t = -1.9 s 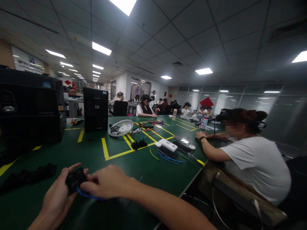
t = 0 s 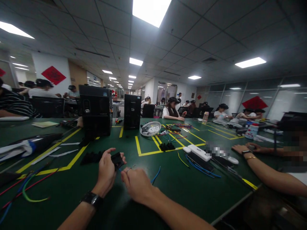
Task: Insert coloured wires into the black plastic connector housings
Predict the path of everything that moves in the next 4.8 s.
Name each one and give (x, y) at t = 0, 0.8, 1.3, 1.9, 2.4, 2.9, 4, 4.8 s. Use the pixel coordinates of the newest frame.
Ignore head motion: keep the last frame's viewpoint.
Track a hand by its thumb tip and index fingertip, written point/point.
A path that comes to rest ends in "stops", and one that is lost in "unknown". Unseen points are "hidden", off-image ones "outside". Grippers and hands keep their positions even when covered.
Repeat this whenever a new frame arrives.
black connector housing: (117, 160) (115, 160) (115, 162) (101, 158) (131, 168) (120, 152) (97, 158) (113, 154)
long blue wire: (154, 179) (153, 178) (150, 179) (152, 174) (156, 166) (144, 153) (57, 183) (57, 183)
left hand: (114, 153)/(115, 149) (112, 152)/(113, 148) (114, 153)/(115, 149) (100, 153)/(100, 147) (121, 155)/(125, 156) (128, 168)/(133, 163) (153, 207)/(156, 211) (168, 149)/(164, 146)
right hand: (122, 174)/(123, 178) (121, 173)/(120, 180) (121, 174)/(120, 177) (123, 170)/(123, 175) (126, 173)/(128, 163) (113, 154)/(114, 150) (88, 172)/(92, 163) (186, 155)/(187, 153)

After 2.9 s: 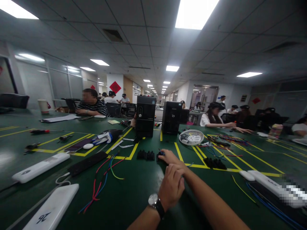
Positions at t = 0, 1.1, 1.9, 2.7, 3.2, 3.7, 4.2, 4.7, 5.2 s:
black connector housing: (160, 155) (147, 157) (158, 156) stops
long blue wire: (190, 165) (131, 171) stops
black connector housing: (209, 162) (209, 162) (213, 164) (175, 168) (176, 167) (175, 167) (173, 165) (172, 170) (171, 169)
blue wire: hidden hidden (298, 228) (185, 172) (185, 176) (183, 177) (180, 177) (179, 180) (178, 180)
left hand: (182, 179)/(187, 175) outside (218, 168)/(212, 162) (184, 176)/(174, 158) (179, 176)/(175, 159) (180, 171)/(176, 161) (180, 168)/(174, 159) (171, 159)/(174, 161) (172, 164)/(168, 159)
right hand: (159, 157)/(160, 153) (150, 170)/(150, 162) (248, 184)/(249, 182) (187, 170)/(185, 173) (185, 176)/(183, 178) (182, 178)/(180, 180) (180, 177)/(182, 186) (179, 184)/(178, 192) (182, 182)/(180, 191)

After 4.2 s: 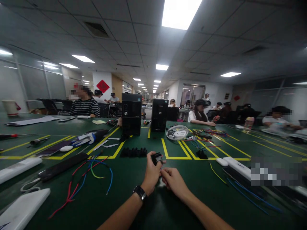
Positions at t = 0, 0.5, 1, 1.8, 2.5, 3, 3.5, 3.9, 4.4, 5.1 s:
black connector housing: (156, 158) (158, 164) (156, 163) (155, 163) (156, 160) (155, 161) (151, 158) (147, 155) (152, 167) (159, 160)
left hand: (162, 161)/(157, 153) (153, 153)/(157, 155) (154, 158)/(151, 154) (152, 157)/(150, 152) stops
right hand: (161, 169)/(163, 177) (160, 176)/(158, 183) (162, 173)/(160, 182) (163, 172)/(159, 180) (164, 171)/(160, 180) (163, 170)/(159, 177) (164, 170)/(161, 178) (163, 173)/(161, 182) (163, 173)/(161, 178) (168, 171)/(167, 174)

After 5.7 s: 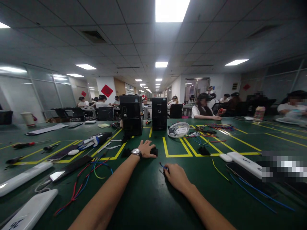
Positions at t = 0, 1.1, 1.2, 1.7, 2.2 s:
blue wire: (163, 167) (127, 163) (126, 164) (117, 172) (117, 172)
black connector housing: (202, 150) (202, 150) (202, 150) (203, 149) (191, 156)
left hand: (157, 156)/(155, 147) (150, 137)/(152, 130) (153, 139)/(153, 133) (206, 152)/(200, 147) (194, 160)/(190, 151)
right hand: (166, 168)/(165, 170) (129, 165)/(129, 161) (151, 163)/(148, 161) (220, 170)/(222, 170) (217, 169)/(217, 170)

